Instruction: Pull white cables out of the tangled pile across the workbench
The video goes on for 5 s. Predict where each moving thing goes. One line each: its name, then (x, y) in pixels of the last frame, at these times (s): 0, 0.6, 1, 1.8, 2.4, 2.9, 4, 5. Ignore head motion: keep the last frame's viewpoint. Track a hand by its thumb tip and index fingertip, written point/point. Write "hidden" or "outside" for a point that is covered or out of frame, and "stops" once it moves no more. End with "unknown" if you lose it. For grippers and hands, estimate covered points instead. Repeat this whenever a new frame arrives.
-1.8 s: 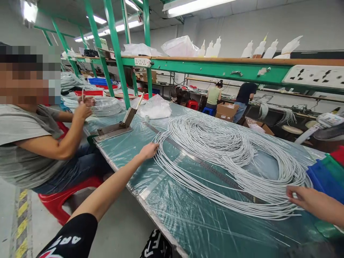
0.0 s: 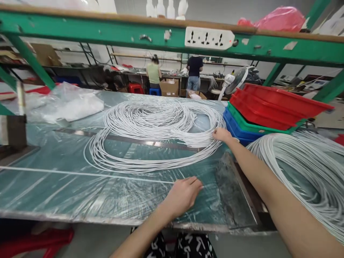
white cable: (81, 173) (110, 186) (109, 189) (116, 185) (123, 185) (117, 184) (110, 182) (113, 184)
left hand: (201, 190)/(200, 193) (224, 203)/(228, 207) (221, 208)/(225, 207) (220, 203)/(227, 206) (221, 201)/(226, 205) (220, 202)/(226, 205) stops

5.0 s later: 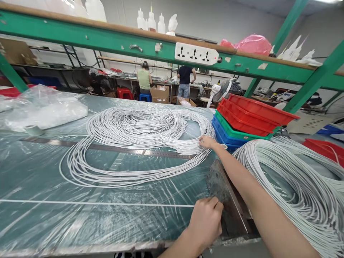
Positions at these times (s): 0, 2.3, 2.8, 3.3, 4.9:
white cable: (94, 204) (56, 239) (139, 199) (138, 186) hidden
left hand: (212, 214)/(217, 216) (153, 203)/(158, 189) (62, 200)/(60, 202) (69, 167)/(67, 171) (3, 235)/outside

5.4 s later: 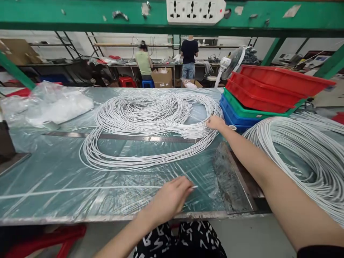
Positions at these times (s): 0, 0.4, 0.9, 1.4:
white cable: (86, 188) (110, 186) (109, 194) (104, 192)
left hand: (192, 188)/(192, 191) (221, 188)/(220, 191) (221, 191)/(222, 197) (217, 195)/(221, 197)

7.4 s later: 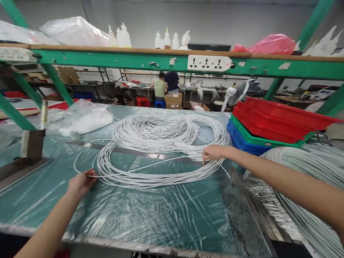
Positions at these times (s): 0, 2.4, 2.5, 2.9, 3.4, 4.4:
white cable: hidden outside outside (101, 193) (122, 205) (133, 201)
left hand: (88, 168)/(94, 166) (52, 225)/(41, 244) (64, 223)/(58, 240) (196, 210)/(198, 215) (240, 226)/(240, 231) (235, 218)/(236, 223)
right hand: (204, 160)/(207, 161) (213, 148)/(216, 150) unknown

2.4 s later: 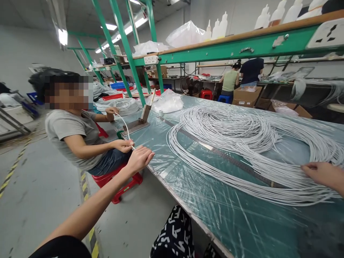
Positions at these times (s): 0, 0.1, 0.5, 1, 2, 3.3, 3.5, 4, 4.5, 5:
white cable: (126, 128) (128, 129) (177, 148) (184, 164) (191, 165) (173, 155) (171, 153) (174, 155) (176, 158) (184, 163)
left hand: (154, 152)/(148, 158) (158, 154)/(153, 161) (250, 209)/(250, 216) outside outside unknown

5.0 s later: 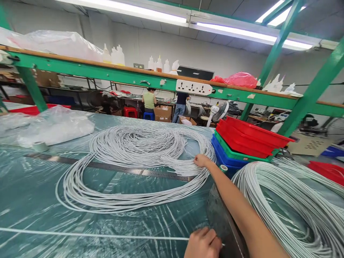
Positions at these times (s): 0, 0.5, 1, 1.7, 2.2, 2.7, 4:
white cable: (94, 235) (164, 231) (82, 233) (71, 236) (70, 237) (77, 235) (81, 238)
left hand: (215, 234)/(215, 248) (209, 239)/(219, 244) (216, 251)/(218, 254) (218, 255)/(218, 255) (227, 245)/(218, 254) (218, 251)/(221, 255) (217, 250)/(222, 257)

